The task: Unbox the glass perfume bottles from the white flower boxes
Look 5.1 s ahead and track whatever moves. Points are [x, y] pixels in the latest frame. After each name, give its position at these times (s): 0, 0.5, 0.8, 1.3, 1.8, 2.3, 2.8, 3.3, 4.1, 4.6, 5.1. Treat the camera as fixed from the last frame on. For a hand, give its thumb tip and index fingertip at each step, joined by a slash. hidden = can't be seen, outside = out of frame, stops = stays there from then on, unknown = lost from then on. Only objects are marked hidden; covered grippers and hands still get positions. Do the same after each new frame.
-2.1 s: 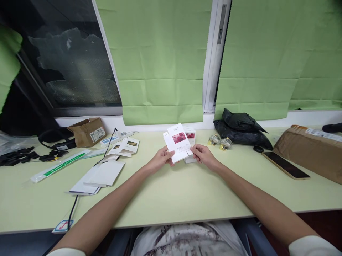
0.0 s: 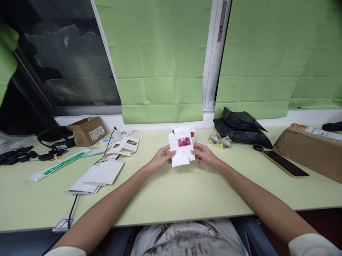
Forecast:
white carton with red flower picture: [182, 147] [183, 148] [183, 151] [183, 159] [181, 153] [182, 148] [176, 141] [134, 144] stops
plain white cardboard insert: [191, 157] [191, 157] [191, 157] [191, 157] [191, 157] [191, 157] [191, 157] [191, 157] [191, 157] [194, 154] [184, 154]
left hand: [178, 152]/[181, 147] [176, 150]/[180, 145] [176, 149]/[180, 144] [176, 149]/[178, 146] [177, 151]/[180, 149] [176, 149]/[179, 149] [172, 147]/[171, 143] [132, 145]/[125, 145] [138, 151]/[139, 150] [170, 155]/[171, 150] [177, 159]/[174, 148]
right hand: [191, 151]/[190, 151] [191, 150]/[189, 151] [191, 148]/[193, 155] [191, 149]/[193, 156] [189, 150]/[192, 158] [189, 152]/[189, 158] [191, 148]/[189, 151] [193, 146]/[191, 150] [193, 148]/[191, 151] [204, 146]/[202, 148] [193, 151]/[190, 150]

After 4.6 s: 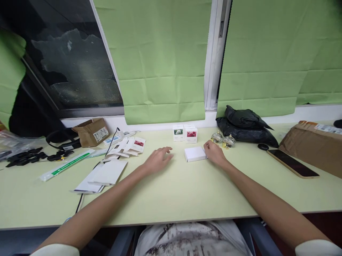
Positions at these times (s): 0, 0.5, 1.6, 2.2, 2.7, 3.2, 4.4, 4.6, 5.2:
plain white cardboard insert: [195, 154] [185, 155] [183, 165] [188, 173] [187, 171] [187, 169] [169, 148] [171, 148] [183, 155]
round glass perfume bottle with pink label: hidden hidden [181, 156] [180, 157] [181, 157] [183, 157] [197, 149] stops
left hand: [171, 155]/[172, 150] [179, 159]/[175, 148] [180, 159]/[179, 166] [192, 183]/[184, 178] [187, 180]/[180, 179] [187, 178]/[180, 176] [161, 139]/[162, 147] [163, 141]/[165, 147] [179, 154]/[177, 149]
right hand: [206, 146]/[205, 147] [195, 151]/[192, 150] [187, 161]/[184, 151] [183, 164]/[182, 155] [183, 164]/[181, 150] [184, 164]/[183, 149] [195, 153]/[198, 143] [193, 151]/[193, 144] [187, 154]/[185, 147]

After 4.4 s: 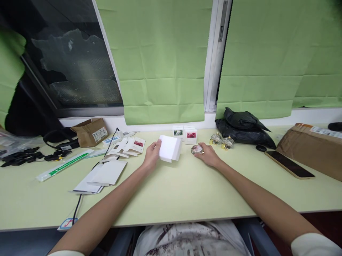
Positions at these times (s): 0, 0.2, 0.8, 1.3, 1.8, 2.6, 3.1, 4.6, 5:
plain white cardboard insert: [170, 149] [172, 149] [183, 155] [181, 153] [182, 157] [181, 158] [182, 153] [115, 172] [115, 168]
left hand: [161, 140]/[162, 147] [163, 142]/[165, 147] [179, 154]/[177, 150] [179, 159]/[179, 157] [177, 154]/[178, 145] [179, 156]/[181, 154] [179, 153]/[182, 151] [111, 165]/[107, 165] [135, 173]/[133, 167]
right hand: [195, 154]/[198, 144] [193, 151]/[193, 145] [188, 154]/[185, 148] [187, 155]/[186, 153] [189, 155]/[185, 152] [188, 155]/[186, 156] [188, 159]/[187, 162] stops

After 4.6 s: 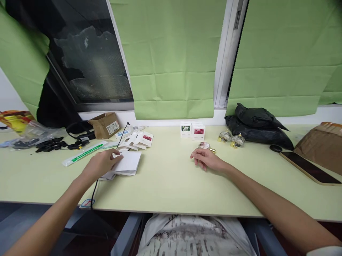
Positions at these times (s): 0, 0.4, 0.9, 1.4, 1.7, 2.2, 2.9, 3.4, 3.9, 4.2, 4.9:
round glass perfume bottle with pink label: [204, 146] [204, 146] [204, 146] [202, 147] [203, 147] [202, 146] [194, 157] stops
gold perfume cap: [213, 150] [213, 150] [213, 150] [212, 150] [211, 150] [205, 149] [194, 149] [194, 149] [195, 148] [202, 144] hidden
left hand: [122, 156]/[119, 156] [143, 164]/[142, 159] [134, 166]/[138, 161] [160, 161]/[163, 158] [182, 155]/[184, 151] [183, 156]/[185, 151] [192, 161]/[192, 153] [195, 162]/[193, 158] [195, 162]/[191, 160] stops
right hand: [193, 155]/[192, 159] [193, 156]/[192, 160] [193, 157]/[192, 161] [201, 146]/[201, 149] [207, 149]/[211, 147] [208, 144]/[209, 144] [197, 150]/[191, 145] [193, 152]/[193, 152] [196, 148]/[194, 148] [201, 146]/[199, 143] [197, 150]/[193, 146]

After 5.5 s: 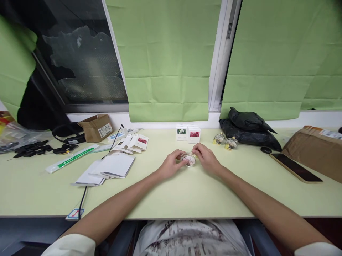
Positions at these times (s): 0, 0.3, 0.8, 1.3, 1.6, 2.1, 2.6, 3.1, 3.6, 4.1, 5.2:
round glass perfume bottle with pink label: [189, 161] [189, 161] [187, 160] [186, 160] [187, 160] [187, 159] [187, 158] [187, 158] [182, 155] stops
small gold spray nozzle: hidden hidden hidden [192, 153] hidden hidden hidden hidden hidden hidden [202, 153]
left hand: [189, 161]/[189, 156] [189, 161]/[189, 157] [186, 159]/[187, 155] [186, 158]/[187, 155] [187, 159]/[187, 156] [187, 158]/[188, 156] [187, 157]/[187, 154] [188, 156]/[188, 154] [182, 154]/[182, 152] [181, 153]/[180, 150] [183, 155]/[182, 150]
right hand: [194, 150]/[194, 153] [194, 151]/[196, 154] [194, 152]/[193, 153] [195, 156]/[190, 155] [194, 157]/[192, 157] [194, 156]/[193, 157] [194, 155]/[194, 155] [194, 154]/[194, 155] [205, 148]/[200, 148] [203, 151]/[202, 152] [202, 150]/[199, 148]

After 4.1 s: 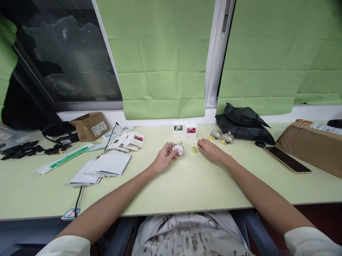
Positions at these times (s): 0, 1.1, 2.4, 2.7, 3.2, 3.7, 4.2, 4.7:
round glass perfume bottle with pink label: [178, 150] [178, 150] [210, 137] stops
right hand: [200, 147]/[199, 148] [199, 146]/[195, 145] [212, 136]/[212, 135] [213, 137]/[214, 135] [214, 136]/[214, 136] [212, 136]/[212, 135] [201, 150]/[199, 149] [211, 141]/[208, 142]

